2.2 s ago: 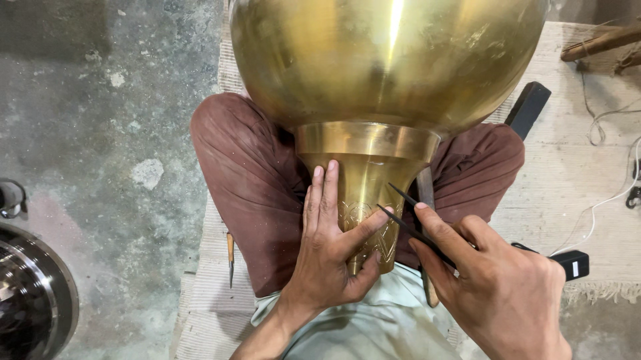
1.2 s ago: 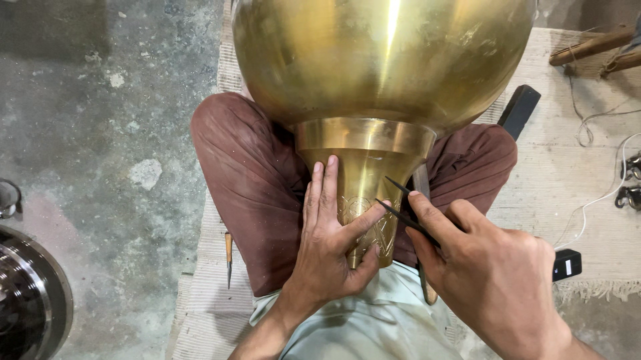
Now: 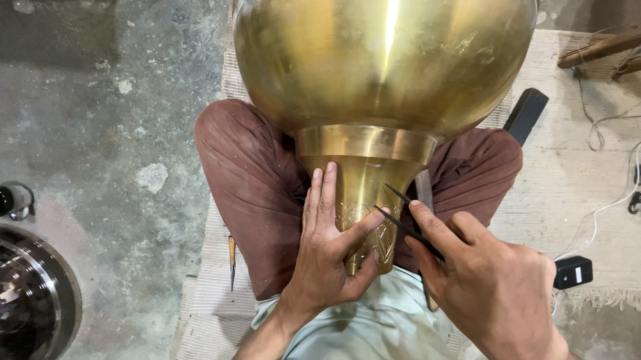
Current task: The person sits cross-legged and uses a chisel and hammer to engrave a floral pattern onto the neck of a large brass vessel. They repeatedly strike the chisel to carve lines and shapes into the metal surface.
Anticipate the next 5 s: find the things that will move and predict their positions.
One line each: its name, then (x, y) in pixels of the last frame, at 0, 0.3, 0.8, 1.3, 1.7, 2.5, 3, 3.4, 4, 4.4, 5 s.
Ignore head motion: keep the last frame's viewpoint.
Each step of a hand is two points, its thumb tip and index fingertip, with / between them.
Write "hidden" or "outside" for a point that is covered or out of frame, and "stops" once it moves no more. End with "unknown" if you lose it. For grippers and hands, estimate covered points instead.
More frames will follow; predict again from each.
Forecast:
large brass vessel: (379, 93) (379, 91) (370, 91) (372, 92) (373, 92) (368, 88) (366, 86) (365, 86) (371, 88) stops
black metal divider compass: (421, 231) (420, 230) (405, 229) (403, 229) (427, 228) (431, 231) (427, 235) (425, 233) (429, 230) (422, 228) (416, 229)
left hand: (375, 252)/(384, 212) (375, 252)/(381, 214) (357, 248)/(362, 211) (332, 188)/(349, 168) (323, 190)/(327, 170) (347, 169)/(310, 95) (341, 167)/(303, 93) (340, 168)/(305, 95) (326, 199)/(317, 182) (353, 229)/(357, 211) (372, 245)/(377, 223)
right hand: (408, 244)/(417, 205) (409, 240)/(416, 201) (397, 242)/(402, 201) (393, 240)/(396, 201) (414, 242)/(430, 200) (425, 248)/(442, 211) (420, 251)/(437, 217) (416, 249)/(433, 214) (421, 243)/(436, 208) (415, 241)/(428, 201) (412, 245)/(424, 203)

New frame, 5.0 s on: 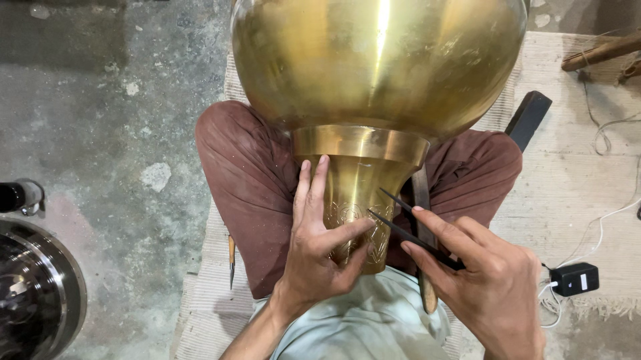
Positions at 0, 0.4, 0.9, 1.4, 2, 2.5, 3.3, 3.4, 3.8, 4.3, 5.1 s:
large brass vessel: (374, 92) (372, 94) (373, 97) (362, 94) (359, 91) (373, 94) (382, 96) (382, 96) (383, 96) (385, 96) (385, 90)
black metal divider compass: (414, 231) (413, 233) (417, 235) (425, 237) (421, 237) (418, 234) (425, 230) (425, 231) (427, 231) (427, 230) (418, 209)
left hand: (369, 247)/(374, 224) (372, 248)/(381, 219) (371, 253)/(378, 220) (358, 250)/(364, 211) (344, 242)/(349, 210) (358, 255)/(369, 224) (378, 255)/(385, 216) (379, 256)/(386, 217) (383, 255)/(389, 218) (385, 254)/(392, 217) (385, 250)/(391, 209)
right hand: (410, 247)/(421, 205) (407, 248)/(420, 207) (413, 251)/(424, 208) (418, 253)/(435, 214) (415, 253)/(431, 216) (415, 249)/(428, 208) (419, 245)/(427, 204) (421, 245)/(427, 206) (427, 248)/(429, 207) (425, 246)/(428, 207) (442, 237)/(406, 198)

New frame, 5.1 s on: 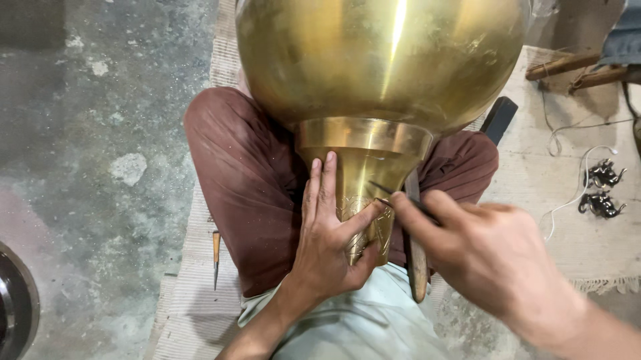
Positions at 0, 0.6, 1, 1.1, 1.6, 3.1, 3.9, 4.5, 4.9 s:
large brass vessel: (380, 87) (379, 76) (379, 75) (377, 76) (371, 76) (347, 65) (352, 69) (354, 81) (364, 89)
black metal divider compass: (409, 204) (367, 186) (407, 178) (415, 180) (421, 203) (380, 207) (363, 225) (419, 224) (417, 227)
left hand: (375, 244)/(382, 205) (386, 236)/(380, 210) (384, 237)/(380, 187) (383, 237)/(381, 184) (380, 237)/(380, 187) (300, 216)/(309, 186) (279, 212)/(336, 192) (302, 229)/(285, 191) (378, 262)/(379, 216)
right hand: (430, 231)/(398, 194) (403, 199)/(434, 174) (449, 182)/(410, 161) (445, 193)/(403, 161) (411, 223)/(415, 177) (351, 240)/(365, 211) (325, 252)/(366, 219) (405, 244)/(425, 203) (415, 246)/(420, 206)

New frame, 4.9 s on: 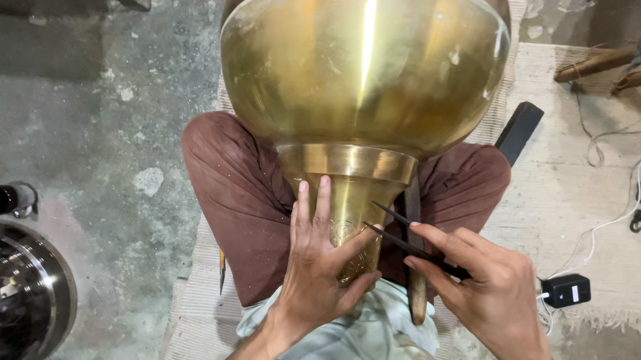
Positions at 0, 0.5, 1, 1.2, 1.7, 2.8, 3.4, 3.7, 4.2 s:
black metal divider compass: (416, 242) (420, 245) (420, 246) (420, 245) (419, 245) (377, 206) (409, 215) (408, 221) (395, 228)
left hand: (378, 277)/(377, 230) (382, 280)/(381, 233) (384, 278)/(383, 234) (385, 279)/(384, 234) (385, 277)/(385, 232) (371, 262)/(337, 216) (366, 268)/(372, 218) (362, 269)/(365, 216) (359, 264)/(363, 212)
right hand: (414, 262)/(419, 220) (421, 267)/(422, 225) (421, 267)/(421, 224) (422, 265)/(421, 224) (420, 264)/(420, 224) (412, 209)/(422, 197) (443, 248)/(402, 192) (423, 258)/(400, 199) (395, 246)/(405, 211)

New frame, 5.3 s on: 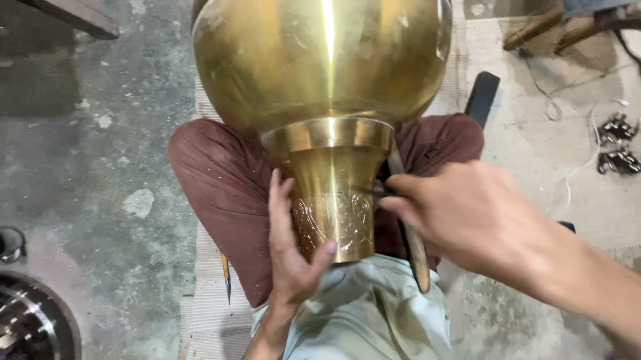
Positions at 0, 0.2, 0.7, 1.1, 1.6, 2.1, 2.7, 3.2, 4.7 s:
large brass vessel: (324, 84) (324, 84) (314, 95) (313, 88) (324, 94) (327, 99) (324, 109) (318, 116) (313, 121)
black metal divider compass: (379, 190) (433, 156) (375, 203) (387, 202) (376, 218) (410, 223) (401, 228) (391, 232) (384, 233)
left hand: (330, 237)/(283, 179) (295, 226)/(266, 181) (282, 227)/(299, 201) (284, 230)/(310, 208) (276, 219)/(326, 200) (341, 261)/(319, 221) (364, 267)/(360, 218) (355, 270)/(354, 225) (345, 276)/(347, 229)
right hand: (400, 204)/(410, 185) (437, 167)/(429, 148) (361, 230)/(363, 203) (354, 233)/(371, 209) (339, 248)/(371, 215) (404, 243)/(416, 199) (404, 246)/(398, 206) (402, 250)/(396, 214) (393, 256)/(386, 220)

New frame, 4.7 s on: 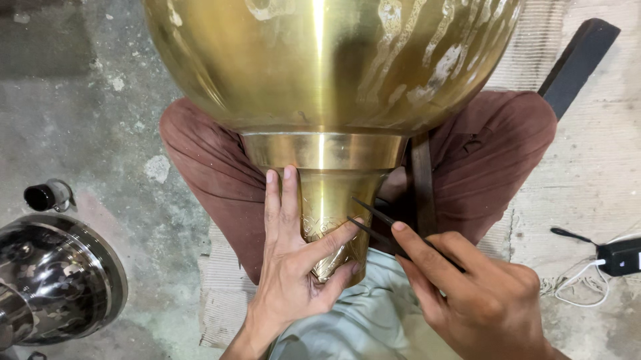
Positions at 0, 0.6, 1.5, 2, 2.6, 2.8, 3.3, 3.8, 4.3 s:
large brass vessel: (330, 90) (340, 84) (347, 70) (354, 62) (345, 64) (341, 62) (338, 62) (332, 59) (332, 55)
black metal divider compass: (397, 235) (403, 224) (386, 204) (383, 189) (419, 195) (416, 199) (409, 203) (394, 203) (393, 196)
left hand: (350, 268)/(355, 224) (352, 257)/(352, 226) (319, 239)/(323, 211) (332, 237)/(336, 204) (362, 240)/(369, 191) (363, 237)/(372, 193) (358, 235)/(373, 193) (353, 229)/(372, 190) (353, 228)/(370, 186)
right hand: (404, 261)/(400, 223) (416, 246)/(402, 211) (417, 220)/(373, 205) (426, 193)/(404, 173) (438, 229)/(414, 169) (416, 232)/(407, 172) (408, 229)/(412, 182) (391, 216)/(405, 194) (391, 208)/(407, 203)

